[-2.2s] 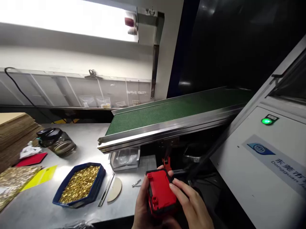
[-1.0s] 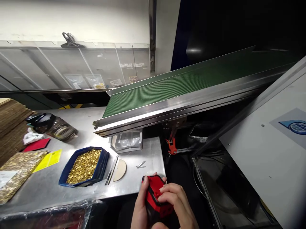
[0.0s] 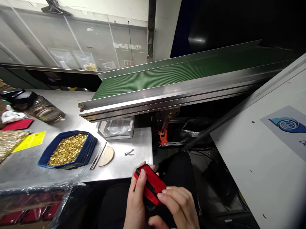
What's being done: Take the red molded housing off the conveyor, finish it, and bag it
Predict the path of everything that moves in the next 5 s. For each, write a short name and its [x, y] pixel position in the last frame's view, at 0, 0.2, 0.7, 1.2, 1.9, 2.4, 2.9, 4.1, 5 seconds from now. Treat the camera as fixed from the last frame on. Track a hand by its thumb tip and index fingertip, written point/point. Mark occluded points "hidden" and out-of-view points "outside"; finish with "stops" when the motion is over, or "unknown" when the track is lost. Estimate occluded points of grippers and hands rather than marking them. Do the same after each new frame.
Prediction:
red and black molded housing: [150, 187] [148, 186] [165, 196] [167, 200] [163, 200] [161, 198] [162, 198] [164, 194] [162, 198]
left hand: [144, 168]/[149, 166] [139, 170]/[147, 165] [141, 182]/[157, 166] [148, 223]/[153, 169] [143, 221]/[150, 170] [143, 217]/[149, 168] [144, 221]/[148, 168] [151, 215]/[150, 166] outside/[150, 170]
right hand: [155, 221]/[160, 197] [152, 226]/[158, 197] [183, 214]/[170, 192] [182, 208]/[173, 189] [177, 204]/[170, 186] [175, 201]/[168, 184] [174, 196]/[175, 176] [172, 197]/[169, 178] [168, 200]/[167, 177]

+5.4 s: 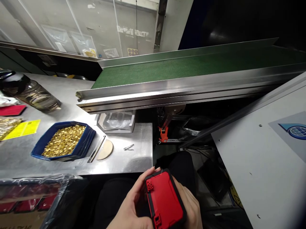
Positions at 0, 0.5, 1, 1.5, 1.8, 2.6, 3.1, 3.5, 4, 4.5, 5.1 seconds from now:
red and black molded housing: [165, 200] [155, 209] [139, 217] [135, 221] [133, 220] [127, 222] [131, 221] outside outside [128, 210] outside
left hand: outside/[154, 171] outside/[154, 179] [126, 192]/[147, 191] [130, 190]/[151, 199] [128, 188]/[152, 200] [125, 186]/[152, 195] [126, 188]/[149, 196] [129, 207]/[146, 201] [129, 219]/[147, 204] [110, 201]/[127, 182] outside/[128, 210]
right hand: [167, 203]/[169, 178] [160, 212]/[171, 216] [149, 213]/outside [154, 194]/[150, 195] [152, 201]/[145, 202] [150, 203]/[147, 201] [150, 193]/[147, 194] [135, 204]/[131, 206] [135, 208]/[133, 215] [139, 203]/[141, 188] [118, 217]/[109, 201]

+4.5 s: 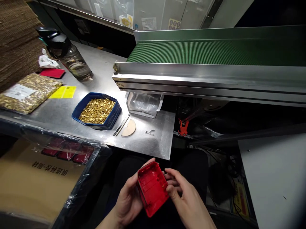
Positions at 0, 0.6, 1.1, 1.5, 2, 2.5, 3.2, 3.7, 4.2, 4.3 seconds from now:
red and black molded housing: [153, 188] [137, 214] [135, 214] [146, 211] [161, 220] [159, 225] stops
small metal nail clipper: [151, 132] [151, 132] [154, 133] [163, 155] [179, 187] [171, 188] stops
left hand: [139, 175]/[151, 162] [131, 205]/[152, 186] [128, 188]/[149, 184] [138, 198]/[153, 179] outside/[166, 197] outside/[160, 212] outside/[161, 210] outside/[160, 209] stops
right hand: [165, 185]/[163, 171] [145, 191]/[137, 175] [155, 137]/[156, 135] [163, 159]/[161, 157] [180, 195]/[168, 191] [171, 194]/[165, 195] [170, 194]/[163, 194] [171, 195]/[164, 195] [170, 194]/[164, 192] [171, 193]/[165, 189]

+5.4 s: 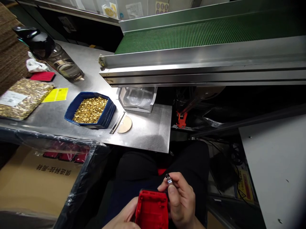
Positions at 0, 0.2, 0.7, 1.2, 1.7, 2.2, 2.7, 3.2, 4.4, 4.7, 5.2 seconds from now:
red and black molded housing: [153, 211] [152, 210] [154, 210] [153, 210] [152, 206] [152, 210] [155, 211] [158, 212] [157, 217] [157, 218] [157, 214]
small metal nail clipper: [169, 180] [176, 178] [166, 174] [164, 148] [155, 193] [155, 197] [155, 197] [171, 155] [152, 192] [152, 192] [171, 149]
left hand: outside/[159, 201] outside/[160, 201] outside/[159, 199] [141, 228]/[158, 181] [152, 225]/[161, 177] outside/[162, 179] [161, 228]/[159, 177] [151, 214]/[157, 178] [151, 216]/[162, 181] [151, 216]/[162, 180] [151, 219]/[162, 183]
right hand: [171, 186]/[166, 182] [176, 184]/[169, 180] [168, 179]/[159, 180] [163, 149]/[163, 146] [159, 202]/[157, 194] [156, 202]/[155, 199] [159, 200]/[155, 204] [171, 158]/[172, 153] [159, 195]/[152, 194] [159, 194]/[156, 198] [169, 153]/[171, 150]

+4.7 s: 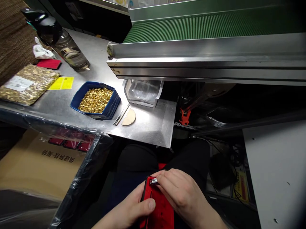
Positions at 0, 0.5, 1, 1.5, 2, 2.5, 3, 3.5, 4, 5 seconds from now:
red and black molded housing: [158, 205] [159, 202] [153, 197] [158, 194] [161, 191] [165, 190] [163, 189] [156, 175] [162, 185] [163, 178]
small metal nail clipper: [154, 181] [174, 143] [155, 126] stops
left hand: [154, 202]/[163, 171] [154, 205]/[163, 174] [149, 193]/[156, 170] [160, 177]/[161, 169] [157, 161]/[165, 167] [167, 184]/[172, 176] [161, 174]/[168, 171] [154, 156]/[162, 161] [158, 159]/[165, 158] [169, 205]/[159, 157]
right hand: [161, 184]/[158, 188] [171, 146]/[174, 144] [153, 130]/[156, 124] [171, 226]/[165, 217] [172, 223]/[165, 215] [167, 196]/[162, 196] [162, 207]/[159, 192] [159, 190]/[161, 198] [167, 176]/[161, 181] [172, 171]/[168, 178]

